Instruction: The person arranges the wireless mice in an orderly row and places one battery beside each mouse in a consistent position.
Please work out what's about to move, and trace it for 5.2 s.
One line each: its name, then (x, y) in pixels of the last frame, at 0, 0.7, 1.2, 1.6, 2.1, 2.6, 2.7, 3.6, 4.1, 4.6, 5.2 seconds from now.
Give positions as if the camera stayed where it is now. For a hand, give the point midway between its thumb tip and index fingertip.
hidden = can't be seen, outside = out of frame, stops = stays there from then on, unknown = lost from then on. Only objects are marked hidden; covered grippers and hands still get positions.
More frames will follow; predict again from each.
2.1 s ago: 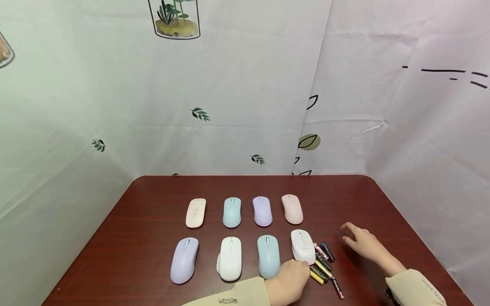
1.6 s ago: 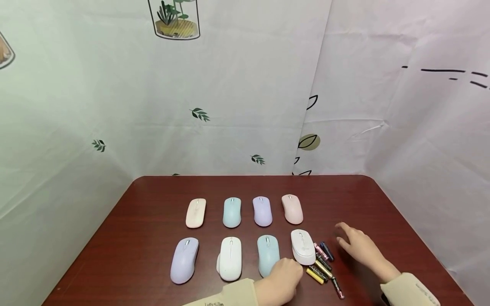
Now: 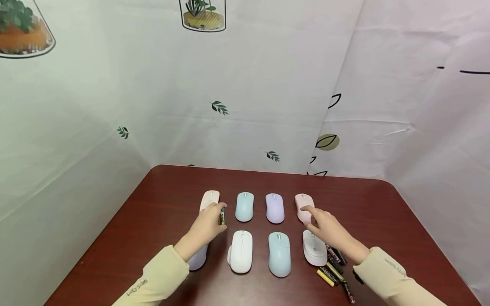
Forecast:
green and black battery: (222, 217) (197, 216) (188, 221) (185, 225) (188, 221) (192, 212) (193, 210) (198, 198) (199, 200) (200, 199) (199, 203)
left hand: (222, 219) (194, 218) (186, 225) (182, 230) (186, 228) (189, 216) (189, 214) (192, 202) (194, 205) (195, 204) (192, 199)
right hand: (302, 219) (251, 213) (212, 200) (200, 204) (204, 210) stops

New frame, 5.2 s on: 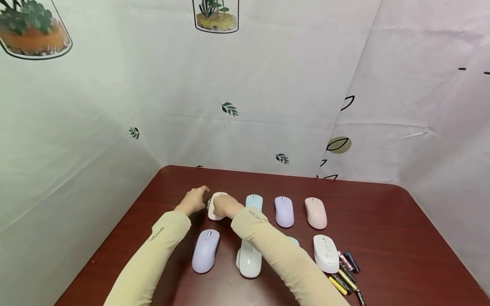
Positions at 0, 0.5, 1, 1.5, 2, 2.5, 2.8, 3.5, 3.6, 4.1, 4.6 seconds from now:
yellow battery: (338, 286) (338, 286) (338, 286) (338, 286) (338, 286) (338, 286) (338, 286) (345, 291) (346, 291) hidden hidden
left hand: (201, 200) (203, 195) (223, 190) (254, 200) (292, 241) (320, 267) (333, 283) (341, 297) (343, 296) (344, 302) (339, 302)
right hand: (212, 213) (218, 199) (234, 193) (276, 190) (313, 204) (346, 216) (355, 225) (364, 232) (363, 232) (362, 235) (357, 234)

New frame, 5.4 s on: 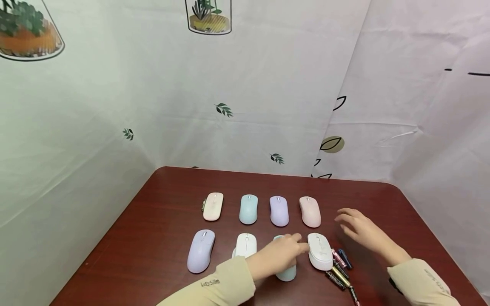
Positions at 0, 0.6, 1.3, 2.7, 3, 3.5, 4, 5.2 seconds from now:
yellow battery: hidden (269, 230) (243, 219) (233, 214) (233, 210) (236, 205) hidden hidden
left hand: (298, 259) (268, 232) (240, 224) (230, 220) (230, 216) (231, 208) (232, 211) (234, 211)
right hand: (338, 228) (314, 225) (270, 206) (239, 211) stops

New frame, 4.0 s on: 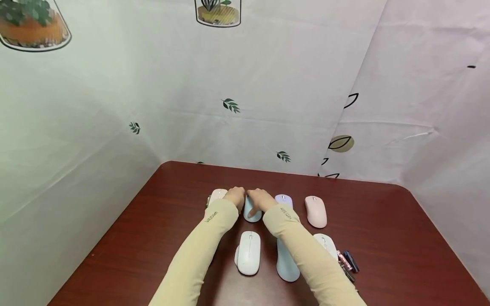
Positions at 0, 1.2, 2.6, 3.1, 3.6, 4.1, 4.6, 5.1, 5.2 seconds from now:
left hand: (237, 208) (239, 209) (252, 218) (274, 231) (316, 268) outside outside stops
right hand: (244, 208) (244, 208) (261, 207) (292, 217) (333, 223) (367, 234) (379, 234) stops

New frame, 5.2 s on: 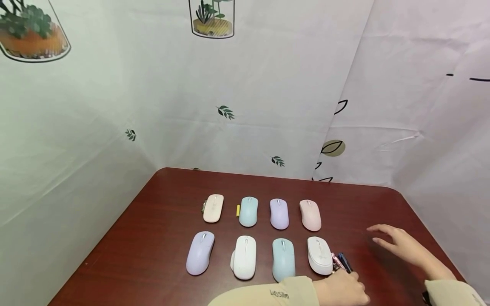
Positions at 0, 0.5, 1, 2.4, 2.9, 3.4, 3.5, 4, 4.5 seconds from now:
black battery with red marking: hidden hidden (367, 302) (314, 252) (286, 234) (267, 220) hidden hidden hidden
left hand: outside outside (362, 302) (313, 264) (285, 245) (267, 226) (266, 226) (264, 224) (265, 218)
right hand: (371, 239) (368, 239) (367, 237) (341, 240) (325, 238) (304, 231) (299, 228) (284, 215) (276, 213)

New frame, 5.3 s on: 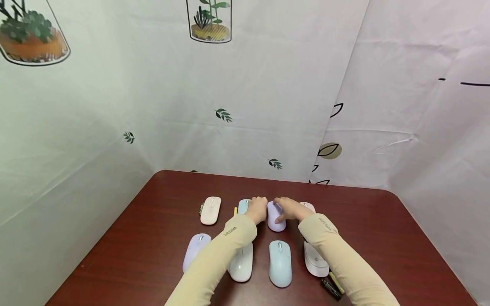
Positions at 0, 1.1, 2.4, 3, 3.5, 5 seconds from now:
left hand: (262, 216) (263, 215) (301, 236) (328, 290) (333, 295) outside
right hand: (272, 216) (272, 213) (304, 197) (325, 207) (338, 209) (332, 215)

